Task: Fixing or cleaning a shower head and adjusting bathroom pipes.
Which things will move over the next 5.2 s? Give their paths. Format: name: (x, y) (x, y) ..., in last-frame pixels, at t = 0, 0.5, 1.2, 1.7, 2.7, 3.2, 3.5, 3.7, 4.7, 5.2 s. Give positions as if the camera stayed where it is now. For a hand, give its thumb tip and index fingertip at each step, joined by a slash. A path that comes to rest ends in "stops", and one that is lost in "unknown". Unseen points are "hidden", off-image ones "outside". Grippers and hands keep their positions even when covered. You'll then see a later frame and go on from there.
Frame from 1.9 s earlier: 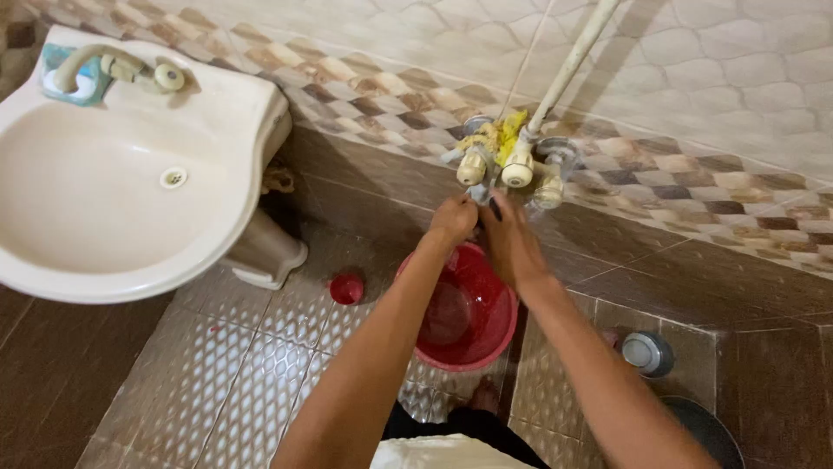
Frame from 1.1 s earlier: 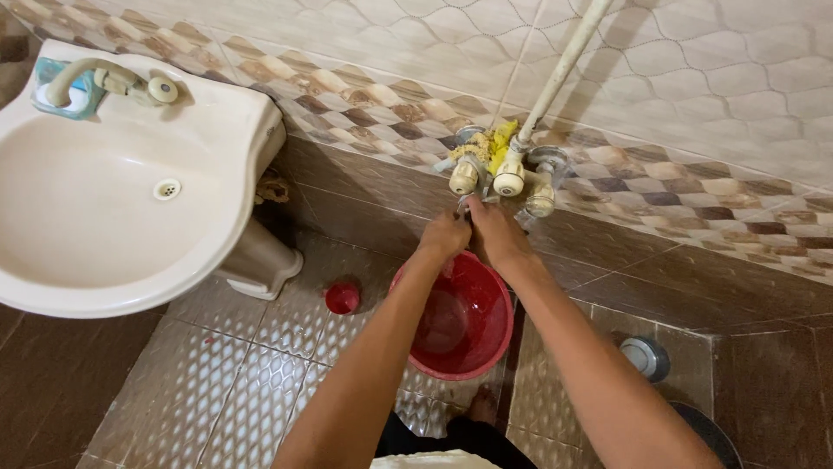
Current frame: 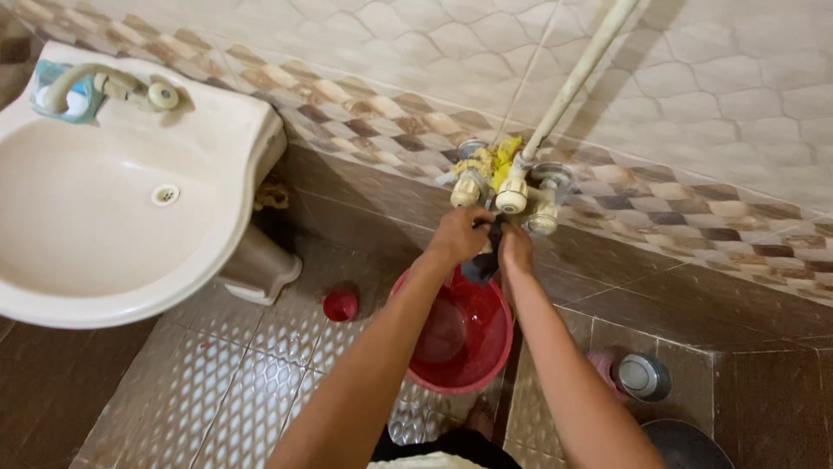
dark grey cleaning cloth: (485, 254) (481, 269) (489, 273) (536, 225) (544, 211) (540, 203) (544, 194) (542, 188) (535, 173) (510, 176)
left hand: (487, 228)/(491, 217) (485, 225)/(493, 211) (484, 219)/(485, 227) (535, 208)/(518, 211) (547, 175)/(541, 167) (528, 185)/(523, 164) (528, 186)/(522, 163) (530, 185)/(525, 160) (510, 180)/(516, 161) (466, 210)/(471, 178)
right hand: (507, 223)/(498, 217) (499, 224)/(500, 217) (483, 232)/(501, 232) (539, 220)/(539, 210) (533, 178)/(542, 180) (537, 182)/(557, 185) (534, 197)/(556, 195) (527, 187)/(558, 179) (523, 193)/(549, 163) (496, 201)/(488, 179)

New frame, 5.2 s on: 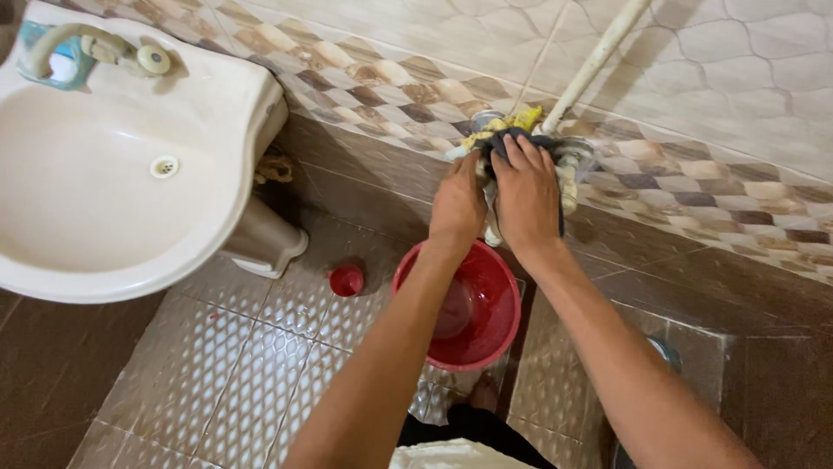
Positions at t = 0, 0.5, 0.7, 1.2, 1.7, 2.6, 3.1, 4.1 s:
dark grey cleaning cloth: (518, 149) (523, 169) (528, 159) (533, 143) (585, 84) (603, 103) (685, 12) outside
left hand: (471, 185)/(476, 150) (466, 192)/(462, 172) (465, 197)/(466, 173) (489, 164)/(492, 145) (560, 134)/(561, 94) (568, 107)/(573, 93) (638, 28)/(638, 9) outside
right hand: (502, 174)/(494, 151) (474, 180)/(453, 162) (488, 173)/(457, 161) (530, 164)/(534, 164) (575, 136)/(580, 79) (602, 101)/(575, 114) outside/(632, 48) outside

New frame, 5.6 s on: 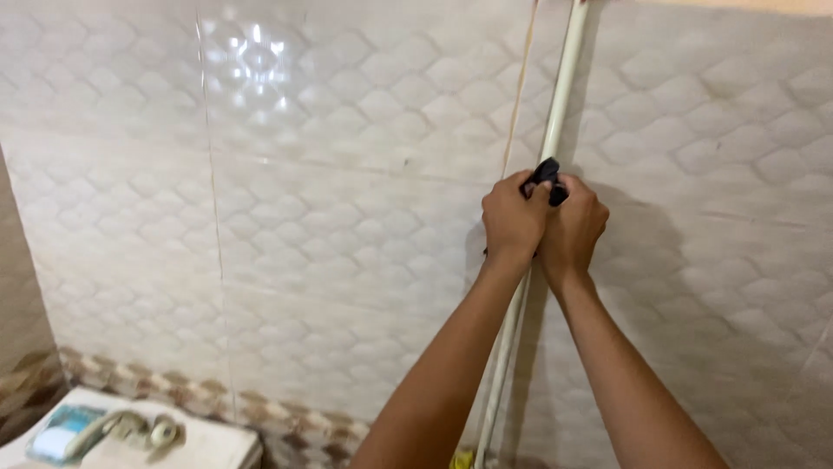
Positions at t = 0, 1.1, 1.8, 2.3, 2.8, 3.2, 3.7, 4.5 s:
dark grey cleaning cloth: (545, 182) (537, 122) (560, 73) (550, 107) (622, 43) (593, 11) outside outside
left hand: (547, 182)/(538, 183) (540, 126)/(531, 120) (562, 66)/(557, 52) (544, 3)/outside outside outside outside outside
right hand: (540, 182)/(545, 186) (529, 127)/(553, 104) (556, 80)/(569, 61) (563, 77)/(577, 63) (573, 2)/outside outside outside outside

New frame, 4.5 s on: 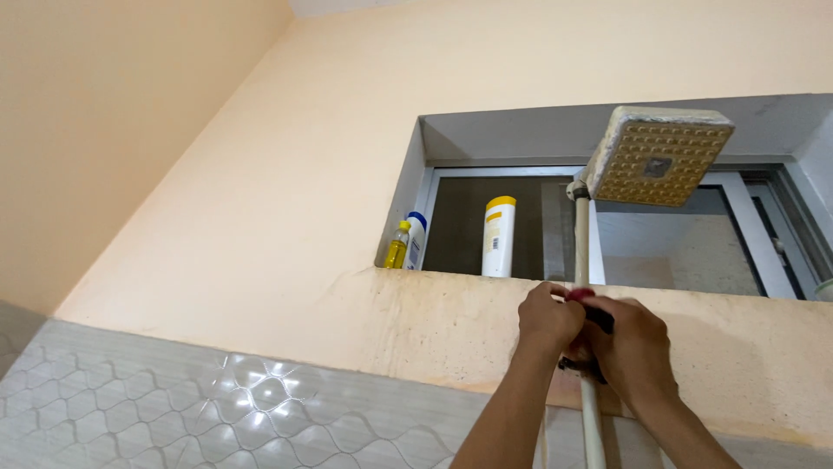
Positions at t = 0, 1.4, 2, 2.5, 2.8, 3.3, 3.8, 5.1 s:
dark grey cleaning cloth: (594, 332) (587, 254) (565, 216) (572, 180) (571, 185) (571, 173) hidden (631, 98)
left hand: (578, 307)/(567, 297) (575, 166)/(559, 167) (584, 130)/(576, 126) (587, 120)/(578, 103) (575, 121)/(569, 110) (580, 119)/(576, 98) (554, 85)/(574, 89) (570, 96)/(589, 106)
right hand: (584, 325)/(586, 304) (566, 193)/(571, 190) (565, 144)/(572, 139) (568, 134)/(576, 130) (578, 128)/(578, 134) (589, 124)/(586, 129) (591, 96)/(580, 108) (656, 85)/(632, 99)

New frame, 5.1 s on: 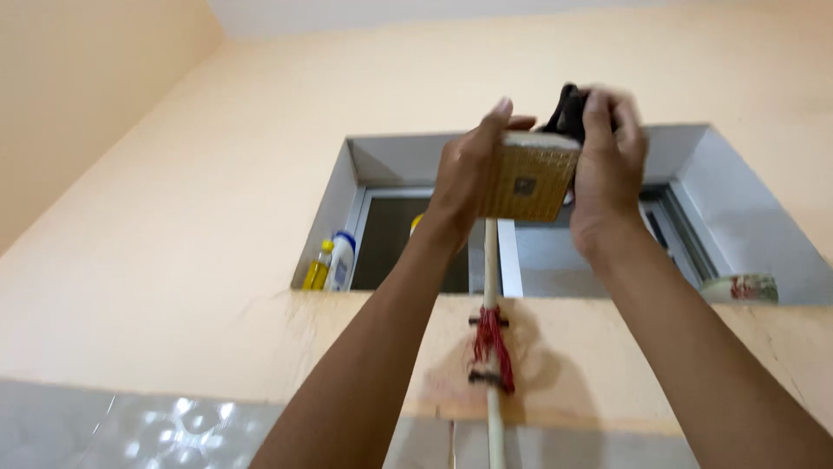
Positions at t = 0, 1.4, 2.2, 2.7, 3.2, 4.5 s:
dark grey cleaning cloth: (570, 115) (551, 125) (571, 97) (604, 111) (551, 91) (573, 130)
left hand: (501, 111)/(526, 123) (488, 120)/(510, 150) (489, 122)/(512, 145) (501, 124)/(514, 151) (485, 120)/(508, 145) (480, 121)/(513, 151)
right hand: (596, 101)/(571, 116) (529, 171)/(483, 132) (518, 140)/(496, 93) (538, 174)/(528, 124) (493, 155)/(488, 111) (505, 196)/(480, 162)

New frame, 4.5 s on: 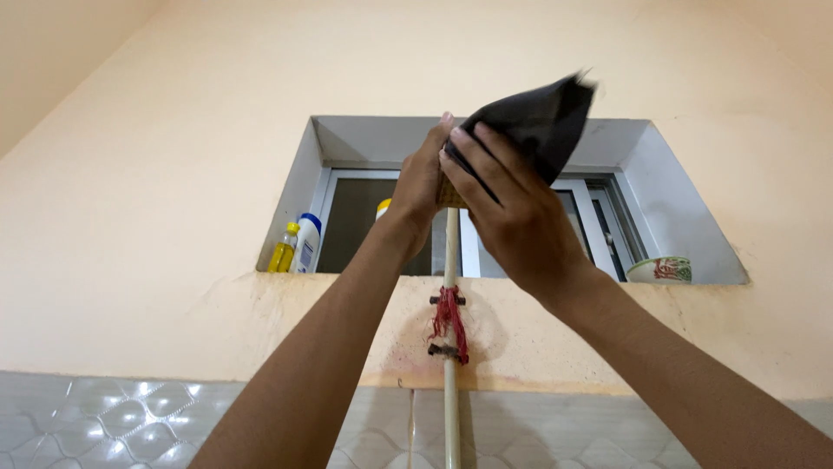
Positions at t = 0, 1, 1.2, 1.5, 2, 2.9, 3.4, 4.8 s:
dark grey cleaning cloth: (527, 130) (455, 233) (470, 149) (471, 121) (480, 162) (467, 137) (466, 175) (467, 145)
left hand: (447, 119)/(476, 148) (424, 114)/(462, 139) (420, 115)/(469, 140) (423, 118)/(458, 142) (431, 122)/(478, 151) (429, 117)/(472, 147) (448, 119)/(470, 157) (434, 123)/(473, 147)
right hand: (468, 188)/(447, 156) (451, 227)/(441, 198) (444, 185)/(437, 158) (460, 147)/(451, 120) (473, 198)/(444, 187) (460, 173)/(439, 157) (463, 212)/(448, 206) (470, 169)/(441, 147)

